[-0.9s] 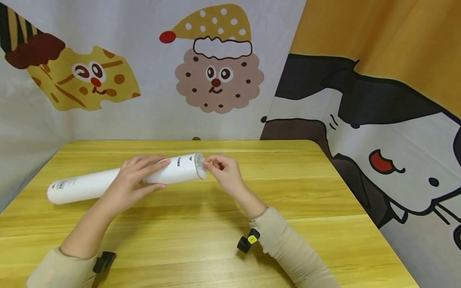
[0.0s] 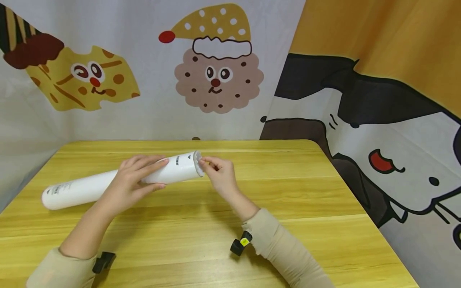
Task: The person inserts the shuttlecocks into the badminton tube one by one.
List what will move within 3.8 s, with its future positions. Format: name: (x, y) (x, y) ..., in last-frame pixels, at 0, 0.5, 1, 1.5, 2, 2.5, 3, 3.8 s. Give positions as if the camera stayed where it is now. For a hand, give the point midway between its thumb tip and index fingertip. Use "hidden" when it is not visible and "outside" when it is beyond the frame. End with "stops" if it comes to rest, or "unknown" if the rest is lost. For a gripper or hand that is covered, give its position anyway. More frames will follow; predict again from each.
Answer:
left hand: (167, 175) (168, 176) (168, 177) (166, 175) (167, 175) (170, 170) (174, 168) (179, 166)
right hand: (200, 162) (196, 164) (197, 165) (197, 164) (204, 162) (226, 161) (250, 167) (258, 171)

